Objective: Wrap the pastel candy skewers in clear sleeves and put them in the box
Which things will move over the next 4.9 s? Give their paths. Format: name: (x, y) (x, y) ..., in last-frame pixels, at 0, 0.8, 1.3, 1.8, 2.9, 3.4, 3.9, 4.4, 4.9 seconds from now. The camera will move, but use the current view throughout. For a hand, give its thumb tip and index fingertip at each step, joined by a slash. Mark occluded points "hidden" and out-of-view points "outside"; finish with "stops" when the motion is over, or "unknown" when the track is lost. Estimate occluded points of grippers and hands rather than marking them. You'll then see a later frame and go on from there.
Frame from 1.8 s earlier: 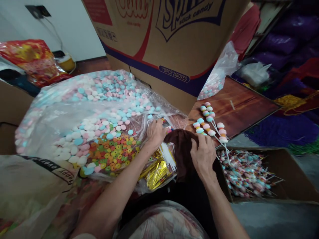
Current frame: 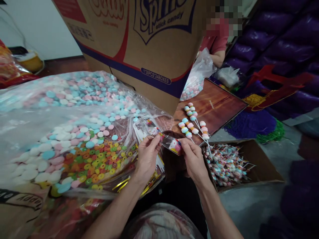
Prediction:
clear printed candy sleeve: (169, 143) (173, 140) (163, 136) (157, 134) (158, 135) (162, 138) (159, 137) stops
pastel candy skewer, blue and white: (185, 129) (185, 129) (185, 129) (179, 141) (176, 147) (174, 145) (167, 144) stops
left hand: (161, 135)/(157, 138) (161, 134)/(159, 136) (150, 130)/(150, 133) (145, 128)/(146, 131) (147, 127)/(147, 133) (150, 128)/(151, 132) (163, 131)/(165, 135) (159, 130)/(163, 135) (157, 130)/(161, 137)
right hand: (182, 140)/(176, 145) (189, 137)/(186, 148) (196, 138)/(193, 140) (195, 155)/(192, 155) (193, 157)/(192, 159) (190, 154)/(187, 156) (182, 155)/(178, 155) (179, 154)/(176, 159) (182, 151)/(179, 154)

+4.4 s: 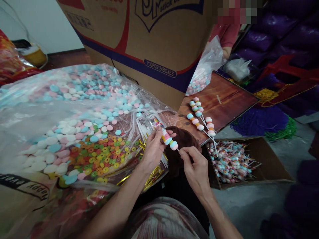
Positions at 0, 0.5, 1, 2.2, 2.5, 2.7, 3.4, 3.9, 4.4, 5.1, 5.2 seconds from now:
clear printed candy sleeve: (161, 132) (160, 132) (159, 132) (159, 135) (159, 134) (158, 136) (159, 135) (160, 133) (157, 127) (160, 124) (157, 125)
pastel candy skewer, blue and white: (168, 139) (169, 139) (169, 139) (163, 139) (161, 138) (161, 139) (160, 138) (161, 134) (157, 127) (160, 121) (156, 122)
left hand: (163, 126)/(166, 130) (160, 126)/(164, 132) (161, 126)/(164, 133) (159, 125)/(163, 129) (158, 125)/(163, 130) (153, 124)/(160, 130) (158, 126)/(163, 130) (163, 127)/(166, 132) (164, 128)/(171, 133) (165, 135)/(169, 133) (160, 132)/(165, 132)
right hand: (183, 150)/(180, 155) (186, 148)/(183, 150) (184, 147)/(181, 149) (173, 149)/(169, 153) (170, 147)/(166, 149) (170, 151)/(166, 147) (167, 150)/(162, 144) (170, 153)/(169, 161) (168, 151)/(167, 159) (167, 151)/(167, 160) (165, 153)/(165, 161)

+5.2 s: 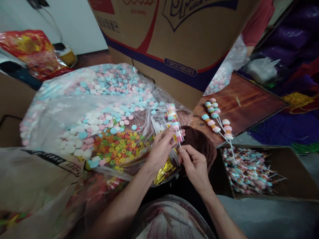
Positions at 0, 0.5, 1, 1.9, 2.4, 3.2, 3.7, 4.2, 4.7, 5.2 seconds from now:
clear printed candy sleeve: (173, 121) (175, 125) (137, 115) (147, 121) (158, 121) (184, 125) (187, 124) (195, 122) (203, 129) (271, 146)
pastel candy skewer, blue and white: (173, 119) (175, 125) (137, 115) (147, 121) (158, 121) (184, 125) (187, 124) (195, 122) (203, 129) (271, 146)
gold twist tie: hidden hidden hidden (161, 135) (159, 131) (179, 138) (185, 139) (191, 137) (198, 142) hidden
left hand: (177, 128)/(181, 129) (180, 138)/(187, 137) (142, 127)/(143, 130) (148, 132)/(145, 132) (158, 133)/(154, 134) (179, 135)/(175, 140) (187, 137)/(184, 138) (195, 136)/(194, 138) (196, 135)/(197, 149) (189, 130)/(190, 130)
right hand: (180, 149)/(179, 157) (181, 148)/(179, 154) (160, 142)/(158, 144) (164, 137)/(163, 139) (164, 130)/(168, 130) (178, 139)/(178, 139) (190, 140)/(188, 140) (195, 143)/(190, 143) (206, 143)/(201, 146) (242, 167)/(237, 166)

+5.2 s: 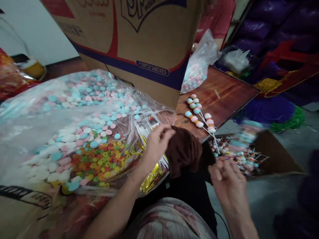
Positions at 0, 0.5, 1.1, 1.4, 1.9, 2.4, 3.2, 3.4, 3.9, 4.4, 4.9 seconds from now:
clear printed candy sleeve: hidden (151, 123) (164, 136) (170, 138) (170, 137) (169, 130) (160, 128) (160, 128) (159, 130) (167, 134) (165, 135)
pastel candy skewer, pink with blue tip: (194, 119) (194, 119) (194, 119) (194, 119) (194, 119) (194, 119) (185, 131) (185, 134) (182, 139) (178, 138) (165, 135)
left hand: (171, 132)/(173, 131) (151, 123)/(151, 127) (163, 136)/(165, 142) (165, 131)/(161, 136) (161, 128)/(156, 134) (157, 125)/(155, 128) (145, 124)/(150, 128) (145, 123)/(149, 128) (144, 123)/(147, 127) (151, 126)/(153, 130) (163, 127)/(166, 130)
right hand: (224, 161)/(220, 160) (180, 147)/(179, 146) (167, 134)/(167, 138) (175, 132)/(176, 144) (182, 135)/(187, 148) (204, 126)/(203, 131) (202, 143)/(201, 145) (204, 145)/(202, 147) (203, 147)/(201, 149) (196, 146)/(194, 150) (182, 145)/(179, 148)

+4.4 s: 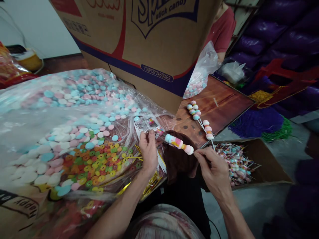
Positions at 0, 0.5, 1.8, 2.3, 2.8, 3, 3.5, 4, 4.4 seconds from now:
clear printed candy sleeve: (167, 139) (166, 140) (133, 139) (108, 133) (145, 131) (153, 129) (160, 129) (173, 132) (171, 130)
pastel candy skewer, pink with blue tip: (178, 143) (166, 140) (130, 141) (107, 134) (144, 131) (151, 129) (159, 130) (173, 133) (171, 131)
gold twist tie: hidden hidden hidden (132, 153) (143, 146) (146, 142) (154, 144) (167, 148) (167, 147)
left hand: (152, 130)/(153, 134) (164, 132)/(166, 135) (137, 155)/(141, 150) (118, 144)/(115, 147) (146, 143)/(143, 143) (151, 143)/(148, 144) (156, 143)/(155, 148) (165, 144)/(165, 147) (169, 146)/(168, 147)
right hand: (196, 153)/(194, 157) (182, 151)/(179, 154) (143, 159)/(144, 172) (136, 152)/(134, 156) (151, 145)/(154, 144) (155, 145)/(155, 146) (159, 145)/(161, 147) (168, 148)/(170, 149) (171, 145)/(171, 150)

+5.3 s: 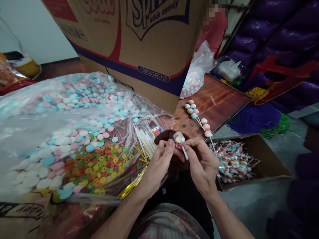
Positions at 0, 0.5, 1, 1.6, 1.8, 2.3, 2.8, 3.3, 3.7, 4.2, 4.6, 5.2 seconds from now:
clear printed candy sleeve: (179, 139) (187, 133) hidden hidden hidden hidden hidden hidden hidden hidden hidden hidden
pastel candy skewer, pink with blue tip: (179, 139) (187, 133) hidden hidden hidden hidden hidden hidden hidden hidden hidden hidden
gold twist tie: (180, 147) (189, 151) hidden hidden hidden hidden hidden hidden hidden hidden hidden hidden
clear printed candy sleeve: hidden hidden (151, 126) (162, 136) (162, 140) (168, 140) (169, 137) (163, 134) (162, 134) (160, 137) (163, 139) (165, 141)
pastel candy skewer, pink and white: (206, 127) (206, 127) (206, 127) (206, 127) (206, 127) (206, 127) (206, 127) (209, 129) (190, 141) (184, 146) (180, 148) (173, 146)
left hand: (172, 141)/(180, 155) (192, 148)/(190, 150) (152, 123)/(153, 124) (157, 132)/(158, 135) (157, 133)/(158, 133) (159, 133)/(156, 135) (156, 129)/(156, 132) (149, 128)/(152, 131) (147, 128)/(150, 131) (148, 127)/(150, 132) (151, 128)/(152, 132) (156, 129)/(160, 134)
right hand: (185, 145)/(183, 148) (192, 157)/(190, 157) (213, 145)/(211, 143) (166, 135)/(165, 138) (167, 138)/(167, 143) (179, 139)/(185, 153) (213, 133)/(208, 141) (222, 144)/(218, 144) (213, 158)/(209, 156) (210, 161)/(205, 159) (205, 160)/(201, 159) (193, 157)/(191, 159)

